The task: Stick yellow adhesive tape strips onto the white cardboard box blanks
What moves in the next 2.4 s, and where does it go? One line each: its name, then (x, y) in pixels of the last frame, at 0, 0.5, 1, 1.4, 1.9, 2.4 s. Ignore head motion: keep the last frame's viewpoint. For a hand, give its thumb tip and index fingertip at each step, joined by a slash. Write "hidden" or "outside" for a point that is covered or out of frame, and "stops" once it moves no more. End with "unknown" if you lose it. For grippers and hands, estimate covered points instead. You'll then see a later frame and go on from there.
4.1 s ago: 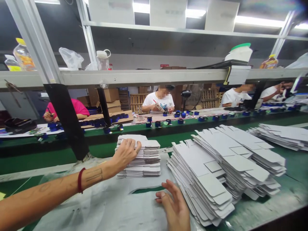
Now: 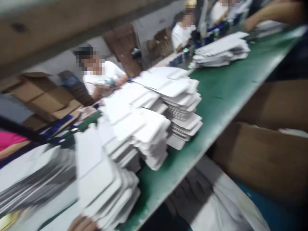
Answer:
bundle of white box blanks: (31, 172) (31, 172) (21, 190) outside outside outside

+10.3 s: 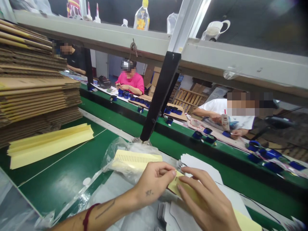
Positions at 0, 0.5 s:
yellow adhesive tape sheet: (214, 205) (172, 167)
left hand: (184, 174)/(181, 181) (141, 137)/(140, 138)
right hand: (184, 186)/(179, 182) (190, 209)/(191, 218)

